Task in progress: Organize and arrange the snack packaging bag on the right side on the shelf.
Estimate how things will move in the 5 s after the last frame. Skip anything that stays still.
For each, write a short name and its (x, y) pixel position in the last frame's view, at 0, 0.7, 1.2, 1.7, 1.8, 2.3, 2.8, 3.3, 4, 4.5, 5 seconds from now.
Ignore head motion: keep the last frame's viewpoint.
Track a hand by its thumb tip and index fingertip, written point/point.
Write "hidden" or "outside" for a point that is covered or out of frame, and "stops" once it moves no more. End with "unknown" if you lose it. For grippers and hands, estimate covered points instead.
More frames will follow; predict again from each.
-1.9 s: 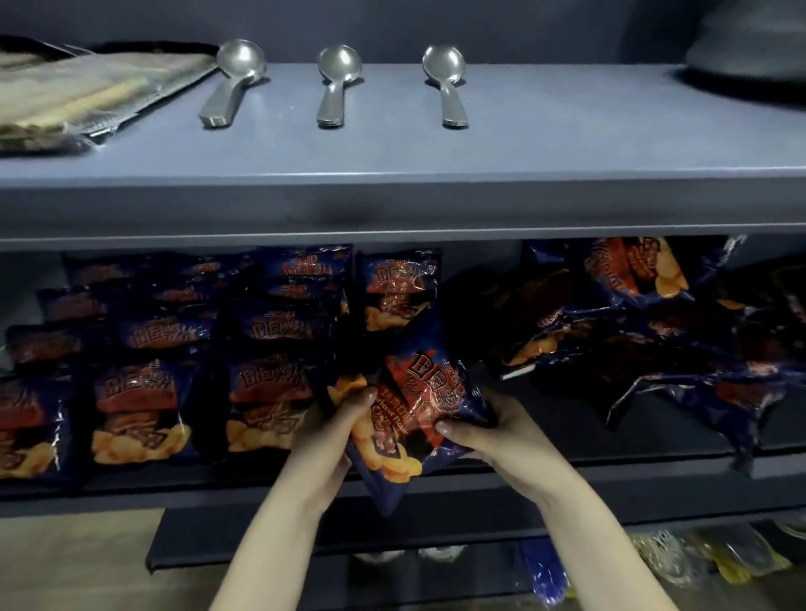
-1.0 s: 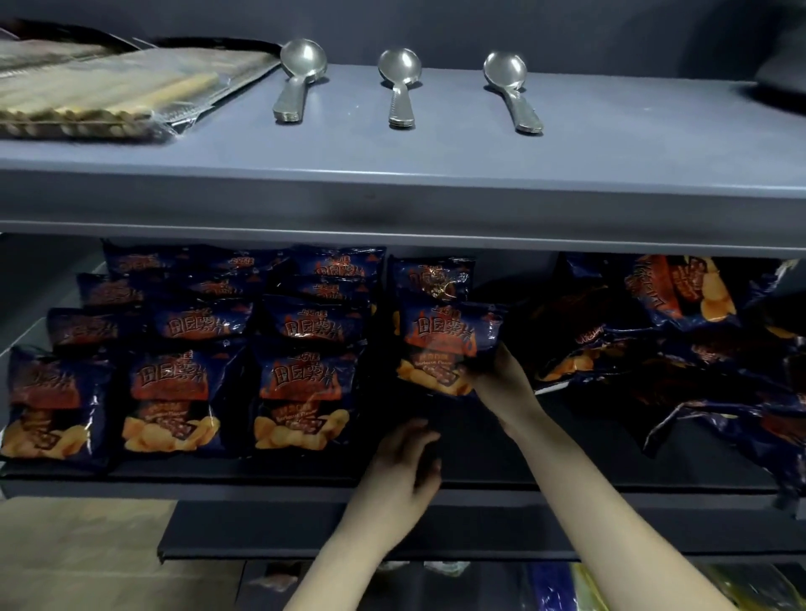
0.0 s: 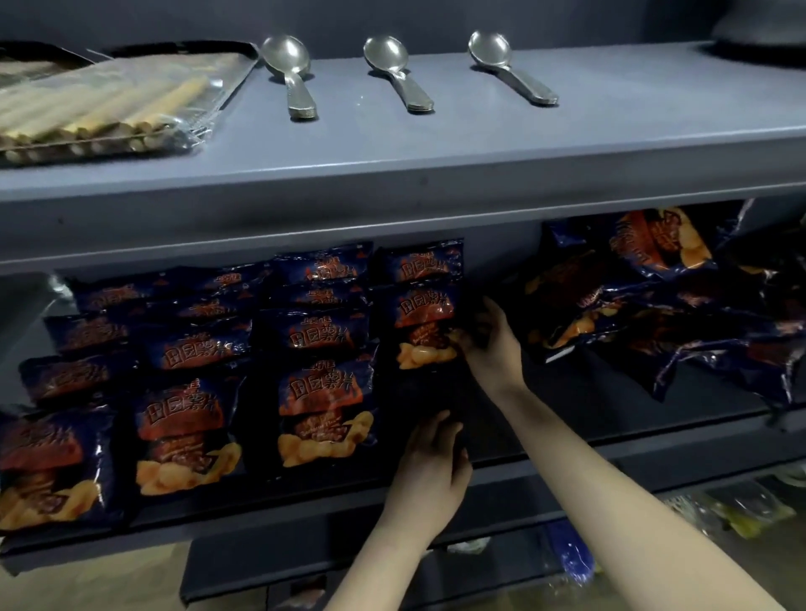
blue barbecue chip bag: (569, 282) (569, 282) (582, 284) (570, 285) (571, 295) (555, 441) (494, 405) (495, 367) (443, 352) (443, 352) (458, 327)
left hand: (464, 445)/(460, 412) (473, 442)/(474, 412) (552, 416)/(548, 376) (512, 423)/(518, 386) (503, 415)/(506, 377) (534, 439)/(499, 409) (465, 405)/(436, 393) (467, 423)/(414, 376) (461, 454)/(421, 400) (460, 455)/(426, 402) (482, 479)/(482, 432)
right hand: (458, 332)/(485, 296) (605, 350)/(619, 319) (600, 277)/(624, 281) (603, 271)/(607, 259) (590, 266)/(591, 251) (500, 396)/(467, 372) (532, 399)/(507, 346) (500, 390)/(499, 355) (452, 368)/(472, 332) (452, 360)/(473, 324) (575, 358)/(574, 323)

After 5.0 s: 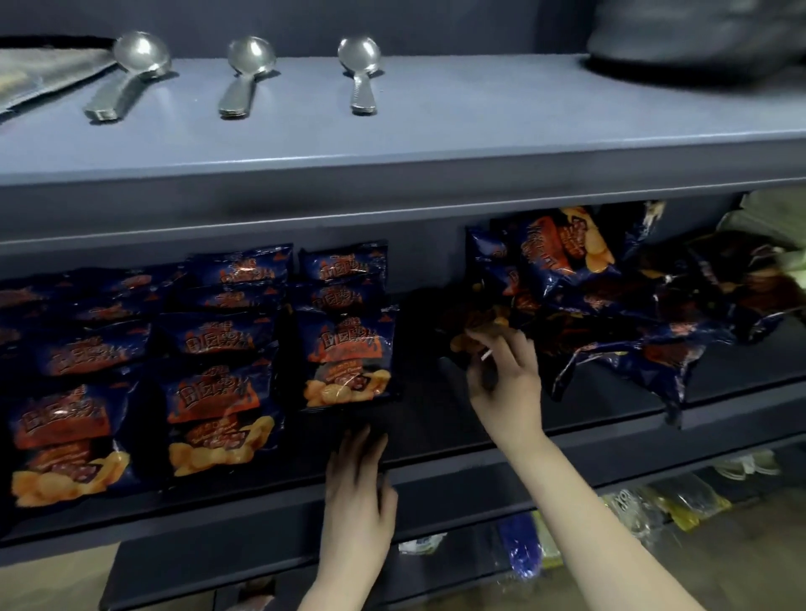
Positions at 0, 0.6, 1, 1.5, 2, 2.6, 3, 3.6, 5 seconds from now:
blue barbecue chip bag: (476, 335) (482, 312) (387, 377) (380, 424) (377, 439) (355, 402) (353, 394) (347, 393) (343, 395)
left hand: (386, 482)/(388, 435) (392, 470)/(385, 420) (406, 400)/(408, 378) (364, 448)/(371, 428) (351, 426)/(343, 405) (349, 437)/(300, 388) (326, 455)/(303, 391) (335, 473)/(314, 393) (403, 470)/(424, 417)
right hand: (475, 361)/(472, 327) (495, 339)/(497, 306) (413, 424)/(410, 397) (418, 401)/(419, 353) (385, 442)/(386, 404) (368, 400)/(387, 357) (368, 393)/(390, 353) (364, 398)/(391, 356) (545, 425)/(544, 401)

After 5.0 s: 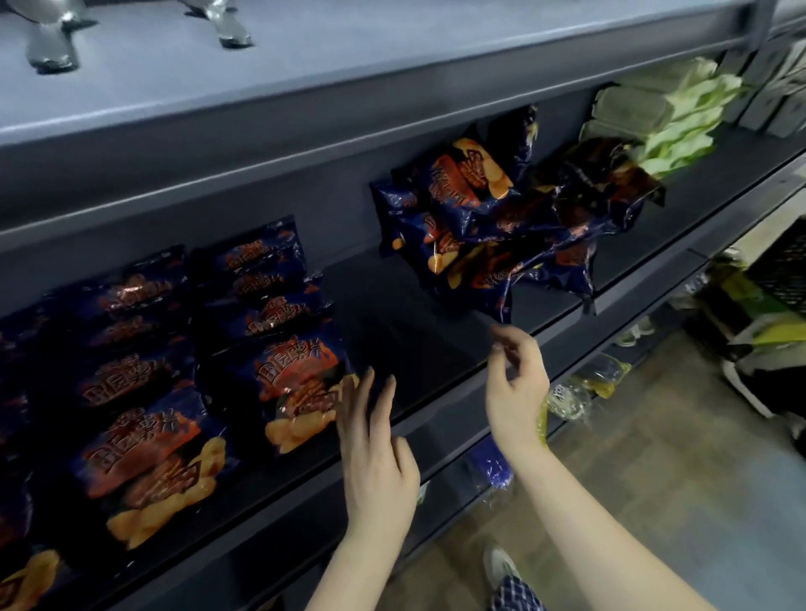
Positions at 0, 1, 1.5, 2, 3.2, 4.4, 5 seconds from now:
blue barbecue chip bag: (489, 277) (495, 278) (484, 335) (472, 314) (459, 250) (350, 244) (357, 236)
blue barbecue chip bag: (466, 183) (466, 183) (466, 183) (466, 183) (466, 183) (428, 344) (441, 336)
left hand: (385, 437)/(390, 379) (469, 350)/(465, 306) (472, 326)/(428, 322) (440, 315)/(425, 309) (432, 304)/(421, 292) (409, 365)/(390, 339) (422, 362)/(406, 327)
right hand: (497, 348)/(492, 327) (495, 288)/(505, 269) (498, 321)/(468, 304) (468, 301)/(459, 293) (462, 262)/(460, 247) (385, 255)/(387, 209) (372, 250)/(373, 221)

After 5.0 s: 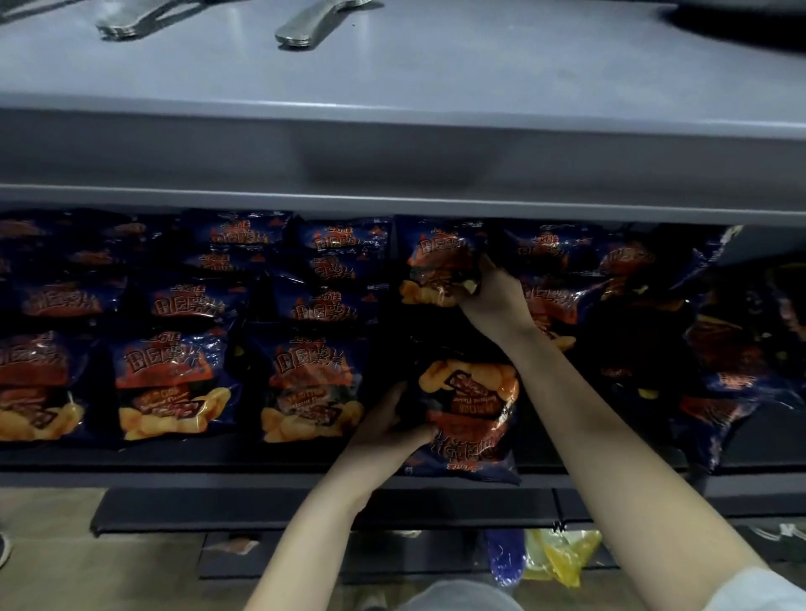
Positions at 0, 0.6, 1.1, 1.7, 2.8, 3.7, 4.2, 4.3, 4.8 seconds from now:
blue barbecue chip bag: (441, 265) (449, 248) stops
blue barbecue chip bag: (465, 416) (539, 420) (530, 349) (489, 311) (448, 292) stops
blue barbecue chip bag: (554, 311) (554, 311) (554, 311) (554, 311) (537, 301) (593, 263) (497, 385) (493, 399) (496, 412)
left hand: (437, 428)/(434, 385) (470, 374)/(459, 339) (492, 356)/(481, 332) (462, 390)/(420, 336) (469, 405)/(460, 367) (467, 402)/(459, 364) (447, 375)/(437, 345) (460, 386)/(443, 354) (466, 387)/(461, 365)
right hand: (454, 284)/(473, 253) (524, 367)/(518, 351) (540, 380)/(545, 371) (499, 320)/(512, 300) (488, 321)/(507, 287) (585, 286)/(638, 262) (513, 407)/(515, 367) (507, 407)/(503, 368) (509, 400)/(505, 374)

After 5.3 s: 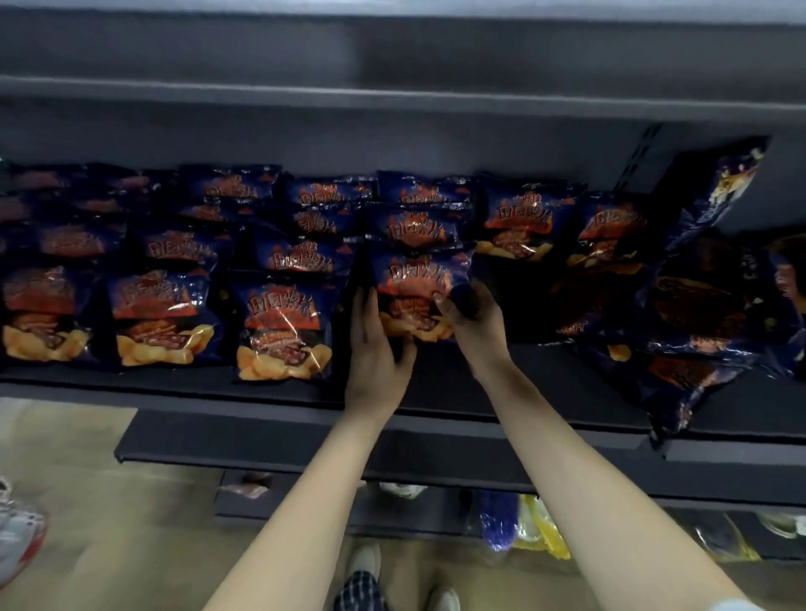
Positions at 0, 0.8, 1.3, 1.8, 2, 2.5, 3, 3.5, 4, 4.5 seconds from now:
blue barbecue chip bag: (421, 292) (416, 283) (414, 279) (412, 284) (413, 280) (417, 281) (415, 284) (414, 272) stops
blue barbecue chip bag: (589, 302) (589, 302) (589, 302) (589, 302) (589, 302) (589, 302) (589, 302) (589, 302) (601, 282) (547, 283)
left hand: (407, 336)/(369, 287) (404, 333)/(388, 282) (409, 332)/(392, 287) (411, 333)/(392, 286) (412, 334)/(391, 285) (417, 335)/(397, 286) (420, 342)/(401, 285) (598, 359)/(577, 289) (604, 285)/(576, 263) (542, 251)/(505, 242)
right hand: (436, 297)/(447, 282) (452, 313)/(472, 275) (449, 313)/(467, 277) (450, 312)/(469, 277) (450, 311)/(469, 277) (451, 311)/(468, 277) (485, 324)/(504, 287) (685, 263)/(676, 225) (729, 313)/(708, 283) (666, 319)/(628, 270)

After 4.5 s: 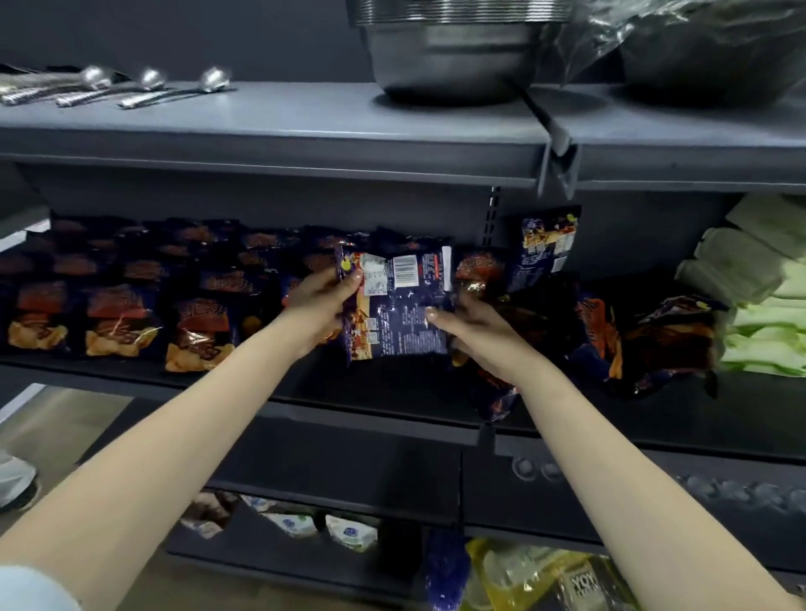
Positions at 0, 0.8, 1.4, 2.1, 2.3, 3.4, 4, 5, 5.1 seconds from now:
blue barbecue chip bag: (397, 302) (343, 317) (287, 305) (281, 330) (267, 322) (306, 310) (300, 325) stops
left hand: (363, 270)/(357, 269) (322, 366)/(329, 316) (266, 310)/(260, 293) (287, 342)/(282, 262) (274, 317)/(258, 266) (295, 398)/(306, 381) (297, 398)/(306, 380) (335, 366)/(341, 347) (369, 351)/(374, 331)
right hand: (423, 312)/(427, 286) (339, 308)/(339, 302) (307, 312)/(315, 291) (288, 334)/(289, 289) (299, 308)/(326, 265) (324, 320)/(344, 297) (319, 333)/(340, 312) (405, 315)/(404, 290) (433, 308)/(428, 282)

